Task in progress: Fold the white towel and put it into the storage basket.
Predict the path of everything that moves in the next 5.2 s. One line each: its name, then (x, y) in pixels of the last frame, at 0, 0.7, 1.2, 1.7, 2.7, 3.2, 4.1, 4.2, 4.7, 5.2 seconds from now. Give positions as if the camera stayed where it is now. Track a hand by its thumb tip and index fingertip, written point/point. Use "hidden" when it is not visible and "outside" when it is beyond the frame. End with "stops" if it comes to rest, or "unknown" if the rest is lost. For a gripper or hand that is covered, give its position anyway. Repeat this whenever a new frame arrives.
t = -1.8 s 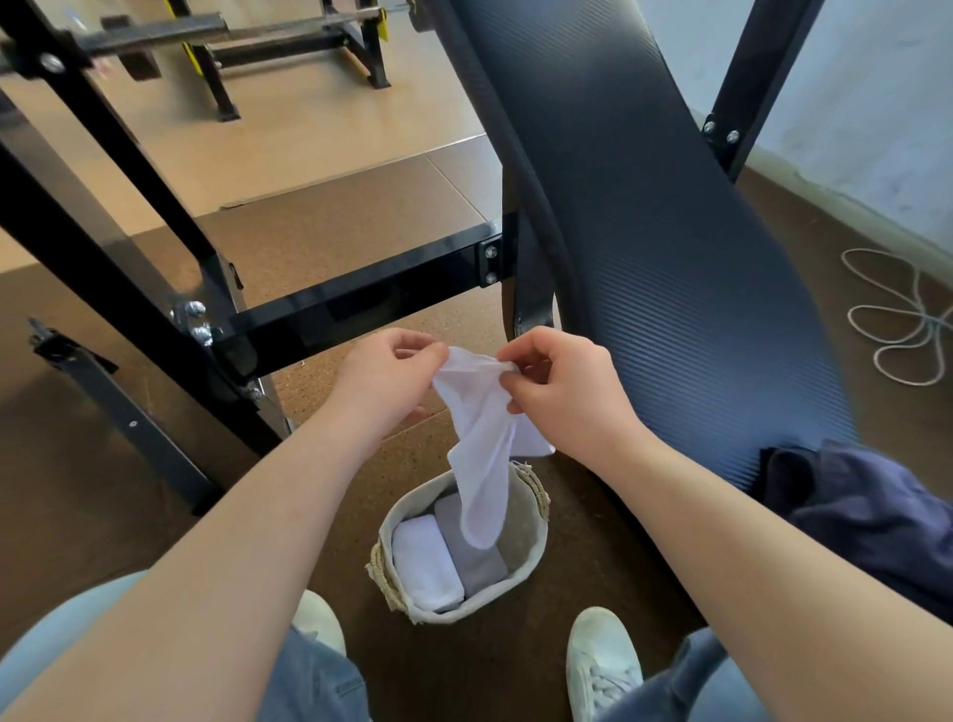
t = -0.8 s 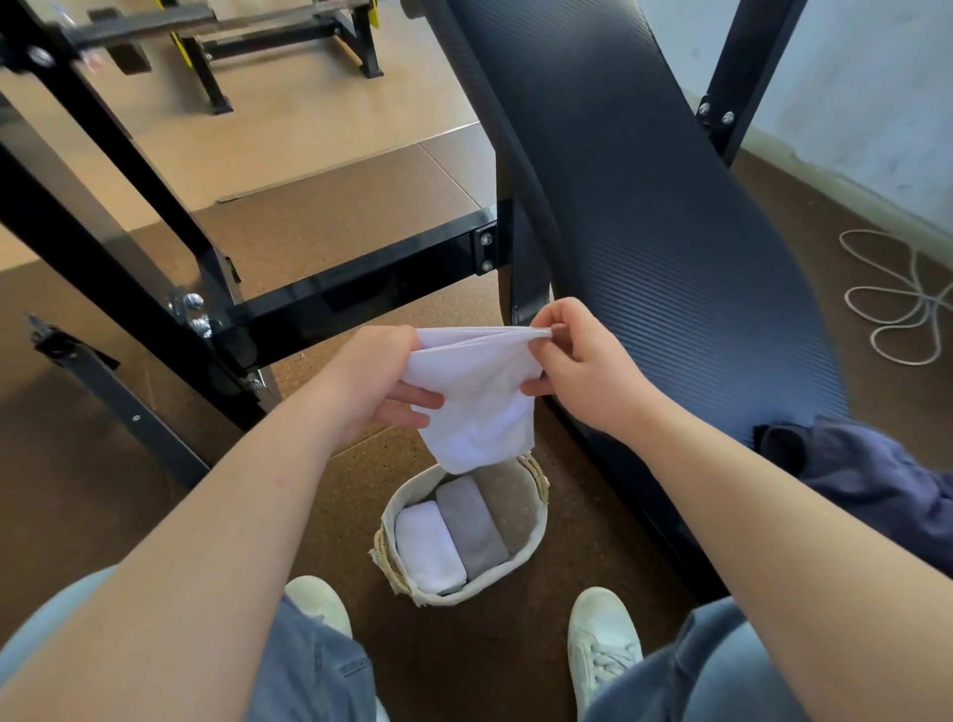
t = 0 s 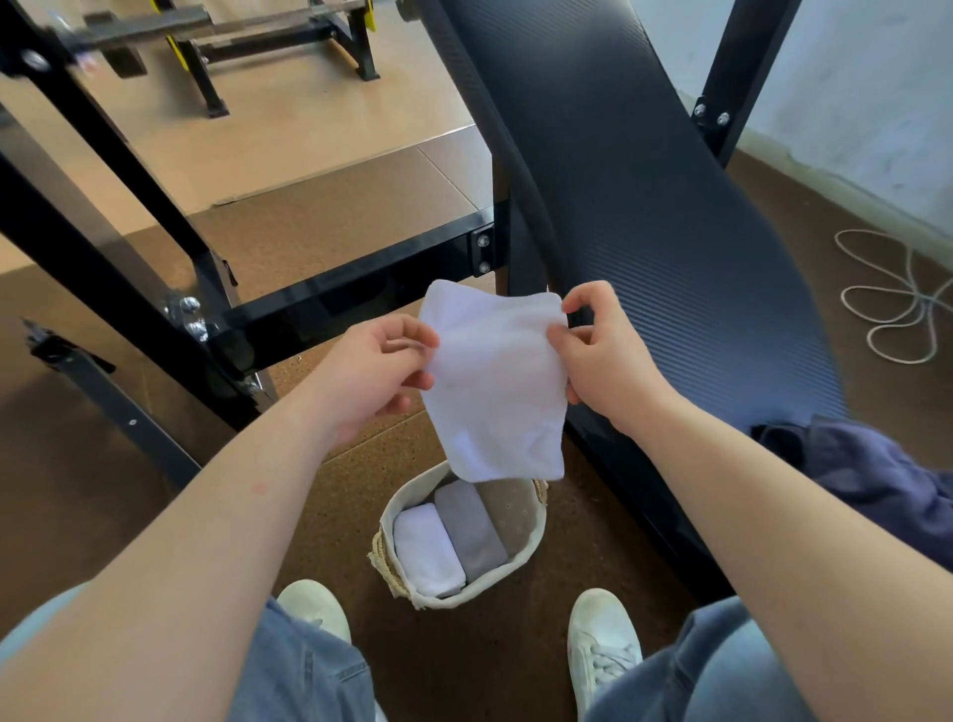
white towel: (494, 381) (477, 391) (482, 387) (476, 383) (486, 378) (478, 368) (480, 374) (476, 372) (472, 356) (473, 416)
left hand: (423, 353)/(437, 342) (434, 356)/(423, 343) (431, 337)/(420, 327) (428, 306)/(421, 315) (450, 370)/(438, 309) (428, 361)/(432, 315) (440, 415)/(440, 327) (433, 403)/(439, 328) (440, 363)/(436, 331) (441, 382)/(418, 365)
right hand: (559, 319)/(563, 307) (528, 356)/(520, 333) (536, 316)/(538, 294) (540, 309)/(544, 287) (520, 344)/(513, 308) (530, 350)/(517, 307) (526, 396)/(504, 331) (526, 388)/(504, 332) (517, 345)/(504, 331) (505, 469)/(502, 401)

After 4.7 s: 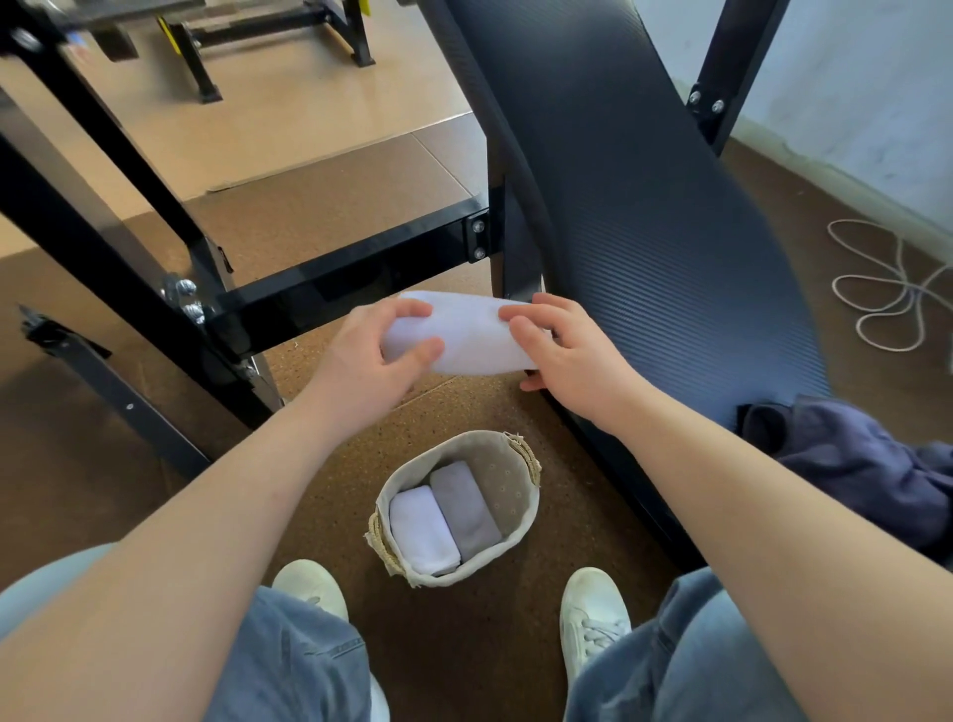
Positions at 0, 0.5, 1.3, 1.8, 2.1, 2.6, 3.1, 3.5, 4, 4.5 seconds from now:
white towel: (466, 333) (468, 387) (493, 449) (485, 478) (488, 493) (484, 465) (481, 485) (482, 482) (483, 476) (489, 491)
left hand: (435, 340)/(430, 309) (435, 357)/(413, 341) (457, 442)/(448, 427) (460, 543)/(464, 501) (459, 532)/(458, 493) (477, 530)/(469, 482) (478, 523)/(460, 468) (476, 539)/(478, 489) (477, 531)/(466, 461) (473, 486)/(470, 434)
right hand: (510, 323)/(497, 310) (497, 442)/(495, 378) (487, 441)/(499, 414) (487, 468)/(488, 443) (491, 473)/(490, 456) (470, 489)/(465, 449) (480, 508)/(465, 452) (490, 506)/(476, 455) (487, 501)/(472, 462) (498, 488)/(477, 431)

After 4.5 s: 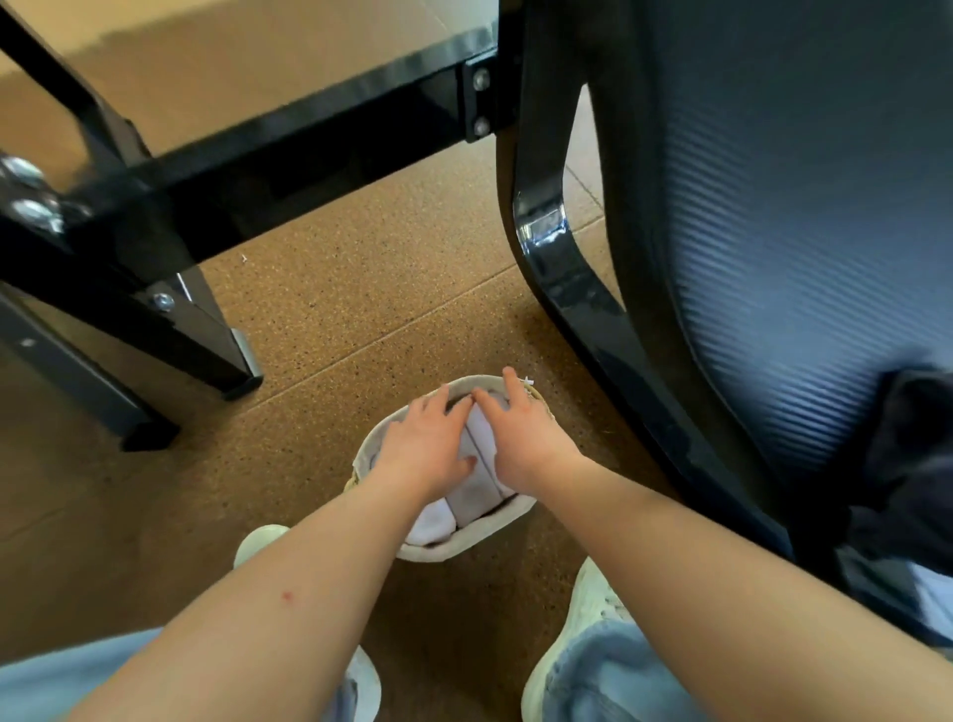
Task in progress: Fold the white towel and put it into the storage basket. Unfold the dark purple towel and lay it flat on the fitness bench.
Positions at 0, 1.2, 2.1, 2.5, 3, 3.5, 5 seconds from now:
dark purple towel: (911, 476) (911, 476) outside outside outside outside (934, 401)
dark purple towel: outside outside (923, 482) outside outside outside outside
left hand: (473, 453)/(469, 386) outside outside outside outside outside outside
right hand: (504, 456)/(477, 383) outside outside outside outside outside outside

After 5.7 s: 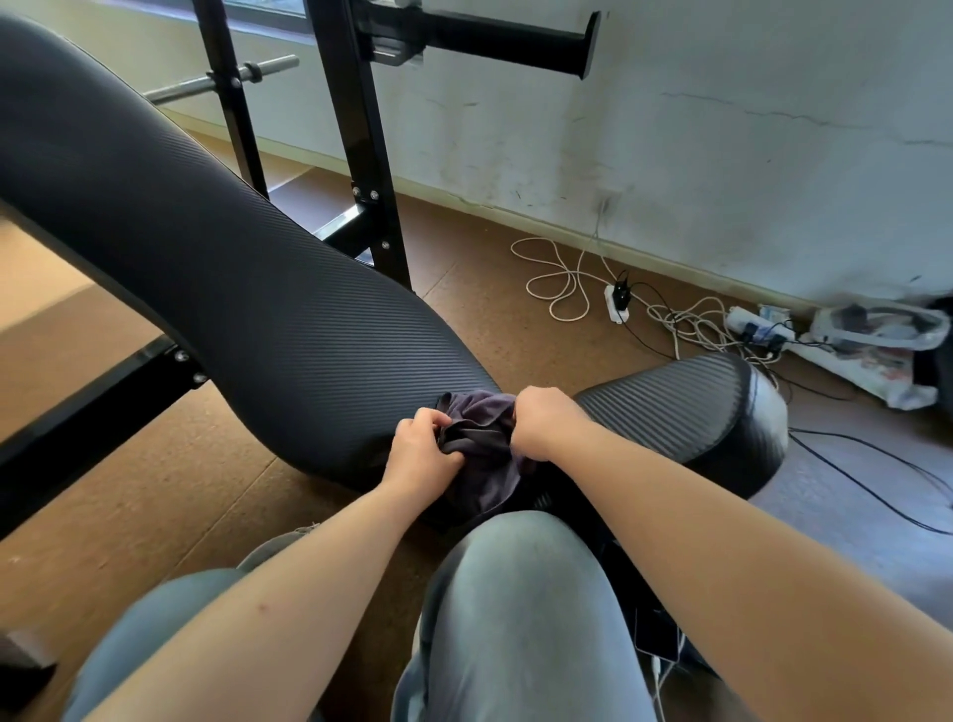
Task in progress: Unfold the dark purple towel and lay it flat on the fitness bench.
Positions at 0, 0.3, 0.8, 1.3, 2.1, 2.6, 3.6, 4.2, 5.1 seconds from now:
dark purple towel: (465, 447) (443, 452) (467, 435) (610, 406) (577, 398) (438, 377) (380, 430) (341, 417) (324, 296)
dark purple towel: (496, 454) (506, 422) (572, 312) (709, 358) (588, 428) stops
left hand: (460, 452)/(450, 424) (394, 400)/(419, 391) (414, 348)/(439, 319) (583, 306)/(606, 309) (581, 288)/(605, 309) (461, 358)/(374, 232) (236, 277)/(273, 261) (5, 133)/(30, 118) outside
right hand: (524, 447)/(526, 424) (539, 362)/(527, 355) (685, 251)/(675, 206) outside/(944, 333) (643, 367)/(612, 311) (456, 267)/(462, 264) (504, 266)/(481, 265) (518, 91)/(493, 109) outside

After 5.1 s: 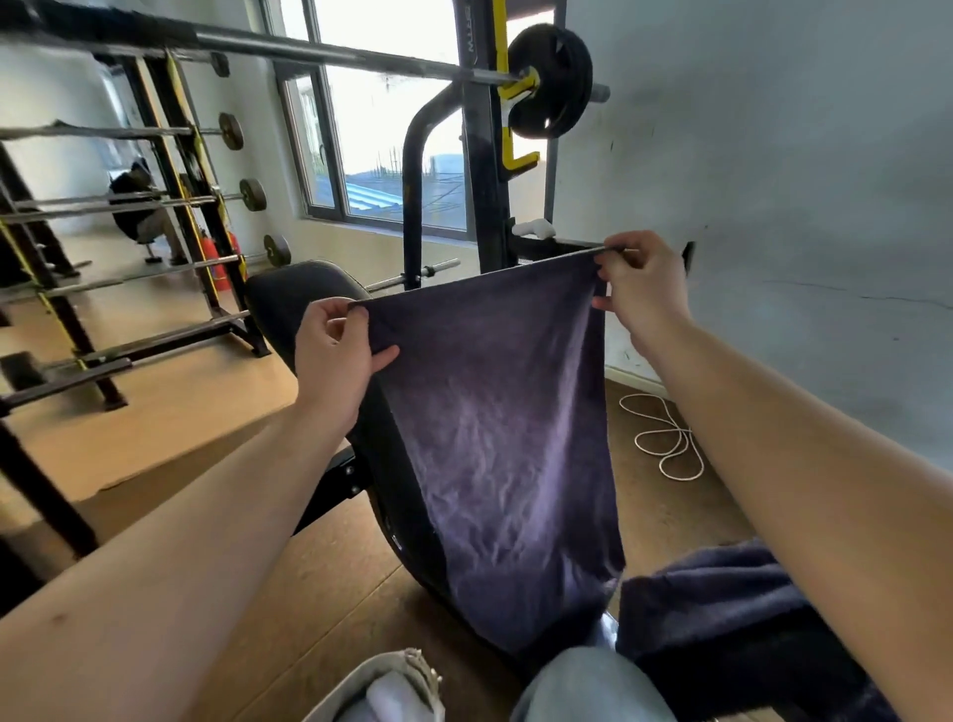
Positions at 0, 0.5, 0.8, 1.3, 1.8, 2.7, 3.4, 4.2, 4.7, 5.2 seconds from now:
dark purple towel: (503, 447) (451, 429) (429, 419) (391, 410) (392, 413) (414, 418) (410, 425) (419, 429) (419, 434) (418, 426)
left hand: (353, 307)/(350, 300) (318, 334)/(317, 330) (295, 340)/(293, 337) (260, 336)/(250, 333) (308, 354)/(308, 340) (357, 380)/(329, 350) (451, 495)/(450, 466) (476, 557)/(471, 535) (458, 579)/(457, 577) (463, 560)/(464, 558)
right hand: (607, 255)/(604, 243) (485, 288)/(480, 273) (431, 316)/(437, 293) (378, 317)/(387, 292) (385, 326)/(381, 306) (432, 359)/(431, 321) (535, 469)/(526, 457) (558, 474)/(549, 463) (568, 489)/(559, 485) (565, 462)/(560, 456)

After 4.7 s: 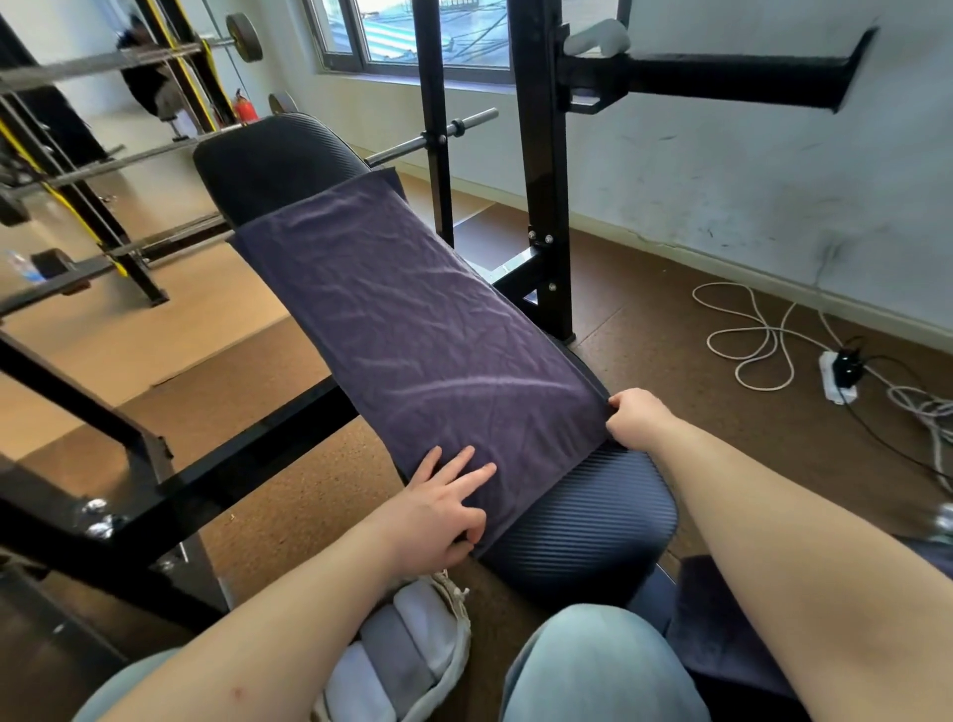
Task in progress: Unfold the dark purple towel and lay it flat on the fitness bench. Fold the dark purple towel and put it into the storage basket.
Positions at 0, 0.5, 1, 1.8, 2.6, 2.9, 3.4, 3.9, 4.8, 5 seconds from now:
dark purple towel: (424, 354) (419, 346) (391, 314) (361, 265) (367, 283) (357, 270) (319, 248) (314, 306) (350, 526) (344, 550)
left hand: (467, 539)/(466, 536) (472, 520)/(474, 517) (351, 345)/(370, 368) (212, 212)/(222, 220) (232, 231)/(232, 227) (217, 225)/(215, 218) (148, 212)/(141, 213) (65, 236)/(62, 229) (168, 468)/(166, 469) (194, 468)/(193, 463)
right hand: (617, 426)/(605, 417) (616, 392)/(609, 384) (567, 290)/(553, 276) (404, 124)/(405, 126) (387, 172)/(381, 168) (402, 164)/(393, 152) (397, 105)/(391, 85) (443, 117)/(445, 112) (463, 395)/(464, 390) (404, 406)/(407, 398)

